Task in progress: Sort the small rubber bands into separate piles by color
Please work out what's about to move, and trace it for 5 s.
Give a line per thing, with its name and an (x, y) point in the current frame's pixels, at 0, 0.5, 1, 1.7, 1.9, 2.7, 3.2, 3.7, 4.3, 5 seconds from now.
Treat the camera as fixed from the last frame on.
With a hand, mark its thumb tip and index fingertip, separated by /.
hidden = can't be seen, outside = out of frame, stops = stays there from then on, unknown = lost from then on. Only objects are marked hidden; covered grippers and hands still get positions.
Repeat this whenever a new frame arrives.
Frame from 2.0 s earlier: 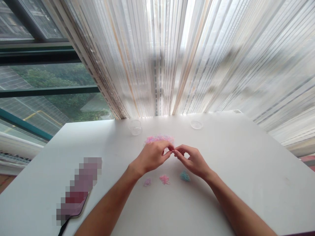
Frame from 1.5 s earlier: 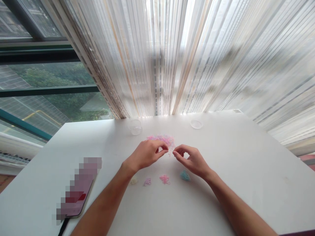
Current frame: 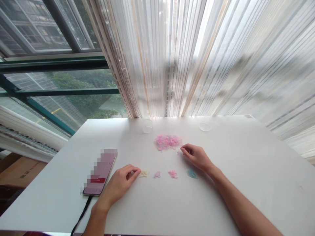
small yellow rubber band: hidden hidden (172, 147) (179, 152) (178, 152) (175, 155) (167, 160) (143, 169) (142, 172) hidden
left hand: (140, 170)/(140, 174) (164, 151)/(165, 152) (171, 147)/(170, 148) (177, 153)/(178, 153) (176, 153)/(178, 153) (173, 156)/(173, 158) (165, 161)/(165, 163) (143, 169)/(141, 172) (140, 173)/(141, 175) (144, 167)/(144, 167)
right hand: (182, 149)/(181, 152) (183, 149)/(181, 152) (184, 150)/(181, 152) (180, 153)/(179, 156) (181, 153)/(179, 157) (179, 156)/(178, 159) (179, 157)/(179, 161) (179, 156)/(179, 160) stops

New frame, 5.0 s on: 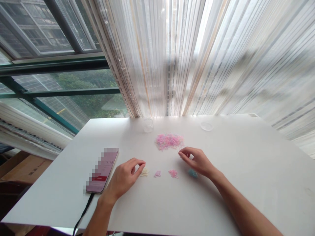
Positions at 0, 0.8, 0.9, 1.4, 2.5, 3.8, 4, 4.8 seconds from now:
small yellow rubber band: hidden hidden hidden (168, 143) (182, 149) (178, 151) (176, 155) (149, 166)
left hand: (144, 166)/(145, 166) (165, 148)/(166, 149) (165, 148)/(165, 149) (166, 145)/(165, 147) (181, 150)/(180, 151) (175, 156)/(175, 154) (174, 158)/(174, 158) (149, 165)/(147, 167)
right hand: (180, 154)/(180, 158) (186, 150)/(184, 150) (186, 150)/(183, 151) (186, 150)/(183, 152) (183, 150)/(182, 153) (181, 154)/(179, 154) (180, 156)/(177, 157) (180, 156)/(179, 159)

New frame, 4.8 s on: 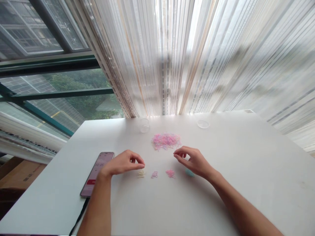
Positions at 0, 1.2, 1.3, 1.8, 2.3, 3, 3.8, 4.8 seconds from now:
small yellow rubber band: hidden hidden hidden hidden (153, 141) (161, 146) (170, 155) (160, 147)
left hand: (145, 166)/(143, 168) (144, 163)/(144, 165) (146, 158)/(146, 159) (150, 144)/(150, 142) (152, 142)/(152, 142) (160, 147)/(160, 147) (168, 155)/(168, 157) (158, 148)/(159, 148)
right hand: (177, 156)/(175, 158) (182, 145)/(180, 146) (181, 145)/(179, 146) (180, 147)/(178, 148) (180, 147)/(178, 149) (174, 155)/(172, 153) (173, 156)/(171, 158) (173, 157)/(171, 159)

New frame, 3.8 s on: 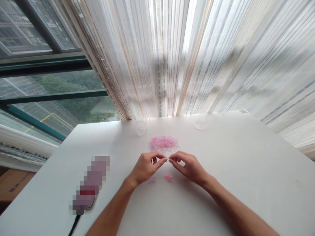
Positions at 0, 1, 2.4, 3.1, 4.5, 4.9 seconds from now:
small yellow rubber band: (168, 159) (157, 151) (167, 161) (162, 163) hidden hidden
left hand: (166, 159)/(166, 161) (156, 152)/(156, 152) (164, 161)/(164, 163) (161, 161)/(161, 164) (149, 154)/(149, 155) (150, 155)/(150, 157)

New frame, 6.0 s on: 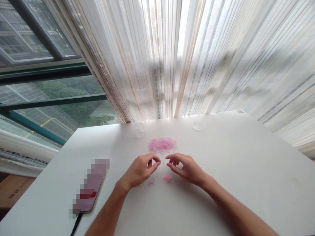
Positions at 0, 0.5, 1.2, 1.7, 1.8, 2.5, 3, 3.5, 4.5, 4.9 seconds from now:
right hand: (169, 164)/(166, 161) (169, 164)/(167, 166) (169, 165)/(167, 167) (173, 159)/(171, 160) (172, 161)/(170, 162) (167, 167)/(163, 160) (169, 165)/(167, 166) (169, 165)/(168, 167) (168, 164)/(166, 162) (169, 164)/(168, 165)

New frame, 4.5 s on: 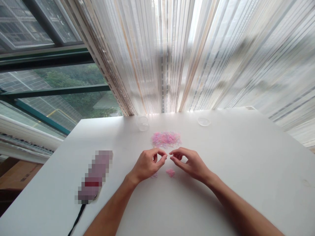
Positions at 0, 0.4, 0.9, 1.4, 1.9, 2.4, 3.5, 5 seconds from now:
small yellow rubber band: (168, 155) (169, 156) (170, 157) (169, 157) (168, 157) (166, 156) (139, 171) hidden
left hand: (165, 157)/(166, 159) (166, 158)/(167, 160) (167, 160)/(168, 159) (166, 160)/(168, 159) (164, 159)/(168, 158) (164, 158)/(166, 158) (138, 172)/(138, 175) (167, 154)/(167, 156)

